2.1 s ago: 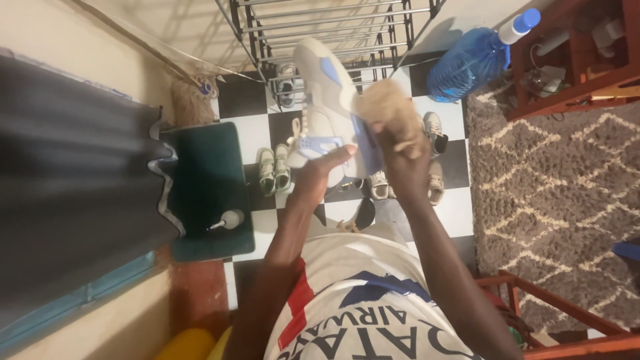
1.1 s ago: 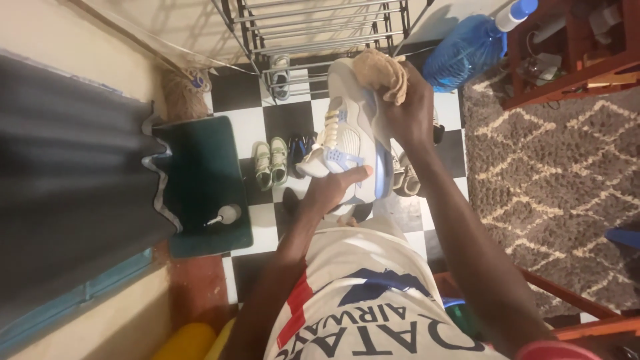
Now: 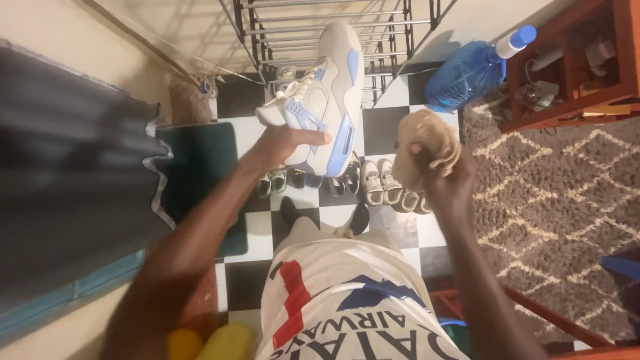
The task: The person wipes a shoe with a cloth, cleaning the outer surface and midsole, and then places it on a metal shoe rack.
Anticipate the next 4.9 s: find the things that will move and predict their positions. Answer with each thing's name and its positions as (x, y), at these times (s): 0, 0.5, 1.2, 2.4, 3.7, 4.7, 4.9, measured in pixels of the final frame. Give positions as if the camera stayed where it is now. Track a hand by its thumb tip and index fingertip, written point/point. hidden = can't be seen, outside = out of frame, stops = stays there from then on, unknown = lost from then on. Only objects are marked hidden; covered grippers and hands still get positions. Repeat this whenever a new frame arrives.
white and blue sneaker: (326, 102) (346, 141) (346, 158) (339, 157) (341, 155) (349, 150) (351, 151)
beige cloth: (424, 145) (392, 128) (391, 126) (382, 162) (384, 122) (398, 129) (396, 118)
left hand: (328, 139)/(331, 116) (357, 181)/(351, 166) (361, 190)/(360, 180) (354, 184)/(355, 182) (353, 186)/(351, 172) (365, 185)/(363, 172) (364, 186)/(361, 175)
right hand: (417, 150)/(431, 136) (383, 136)/(389, 126) (382, 129)/(386, 114) (381, 175)/(382, 158) (375, 126)/(378, 112) (385, 138)/(392, 123) (389, 120)/(390, 111)

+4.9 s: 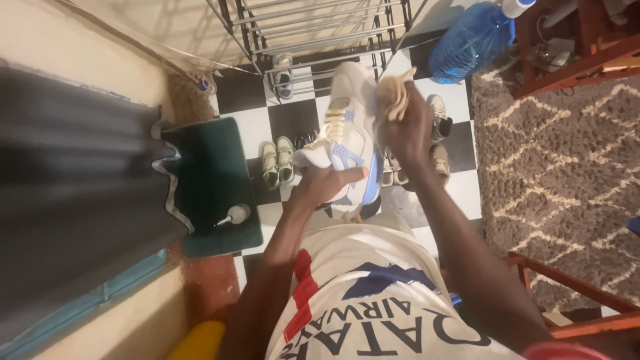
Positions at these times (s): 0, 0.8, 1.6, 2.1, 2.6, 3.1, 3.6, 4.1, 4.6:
white and blue sneaker: (348, 136) (328, 127) (327, 124) (320, 124) (319, 127) (319, 129) (344, 128) (335, 129) (331, 136)
beige cloth: (392, 97) (376, 153) (369, 117) (368, 118) (371, 124) (367, 124) (391, 85) (400, 115) (371, 111)
left hand: (364, 172)/(360, 160) (340, 158)/(342, 155) (339, 154)/(341, 150) (334, 152)/(338, 147) (335, 151)/(339, 147) (334, 154)/(336, 147) (352, 159)/(355, 153) (347, 160)/(350, 155) (348, 165)/(346, 155)
right hand: (384, 101)/(385, 91) (376, 169)/(374, 154) (362, 131)/(367, 110) (358, 126)/(361, 110) (361, 134)/(363, 118) (357, 135)/(358, 116) (379, 83)/(384, 72) (389, 120)/(393, 106) (360, 123)/(366, 105)

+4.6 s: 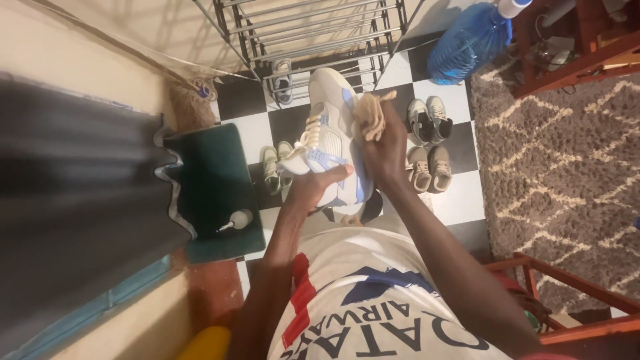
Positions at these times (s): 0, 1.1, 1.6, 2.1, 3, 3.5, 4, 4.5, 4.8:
white and blue sneaker: (331, 140) (340, 129) (347, 126) (353, 142) (347, 161) (349, 170) (357, 163) (353, 174) (354, 164)
beige cloth: (370, 114) (393, 105) (400, 99) (397, 101) (383, 113) (354, 129) (374, 113) (355, 133) (376, 117)
left hand: (348, 168)/(346, 158) (340, 186)/(333, 150) (350, 169)/(348, 153) (300, 158)/(298, 147) (370, 157)/(355, 121) (353, 134)/(349, 118) (370, 141)/(353, 121) (338, 134)/(344, 123) (356, 146)/(351, 125)
right hand: (359, 126)/(365, 108) (371, 110)/(375, 106) (369, 107)/(382, 85) (362, 129)/(384, 93) (378, 127)/(375, 112) (364, 134)/(359, 119) (373, 127)/(372, 115) (357, 138)/(355, 117) (374, 127)/(371, 114)

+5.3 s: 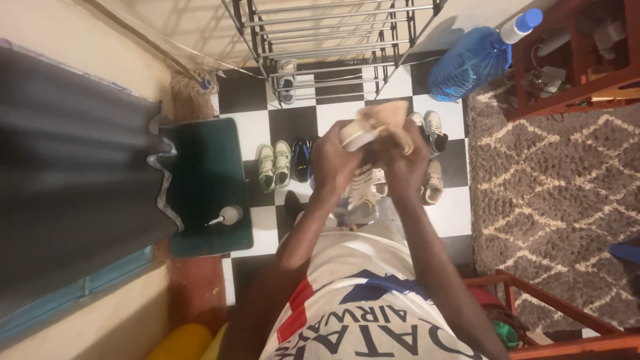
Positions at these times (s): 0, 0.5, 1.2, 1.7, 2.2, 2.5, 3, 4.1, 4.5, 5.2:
white and blue sneaker: (361, 168) (364, 164) (349, 154) (368, 166) (374, 171) (365, 175) (352, 171) (322, 128) (312, 131) (318, 136)
beige cloth: (385, 120) (385, 147) (385, 142) (390, 130) (387, 99) (369, 121) (371, 126) (346, 142) (376, 162) (403, 133)
left hand: (359, 146)/(354, 126) (380, 123)/(366, 120) (311, 125)/(343, 129) (365, 146)/(359, 127) (382, 162)/(352, 124) (372, 156)/(346, 126) (336, 137)/(347, 134) (294, 120)/(315, 114) (263, 127)/(290, 114) (268, 131)/(295, 114)
right hand: (386, 138)/(386, 122) (382, 147)/(377, 146) (392, 139)/(379, 136) (390, 127)/(384, 141) (387, 110)/(381, 102) (367, 144)/(363, 112) (348, 153)/(347, 119) (348, 185)/(323, 164) (371, 175)/(361, 160) (448, 122)/(421, 118)

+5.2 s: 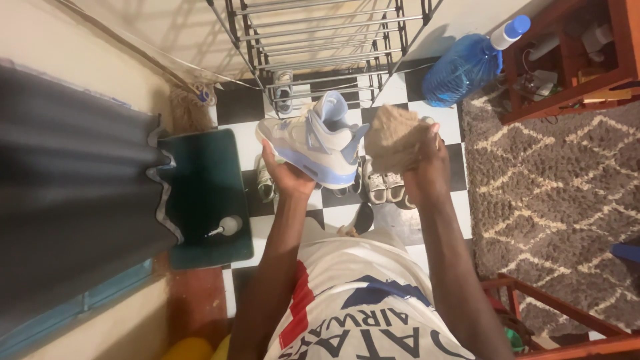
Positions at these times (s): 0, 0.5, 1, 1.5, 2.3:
beige cloth: (395, 138) (360, 147) (361, 146) (360, 139) (385, 148)
left hand: (264, 140)/(289, 122) (269, 146)/(294, 130) (266, 150)/(290, 133) (277, 150)/(301, 134) (280, 144)/(299, 131)
right hand: (437, 126)/(412, 123) (353, 154)/(347, 136) (358, 158)/(345, 137) (357, 146)/(360, 128) (404, 121)/(394, 119)

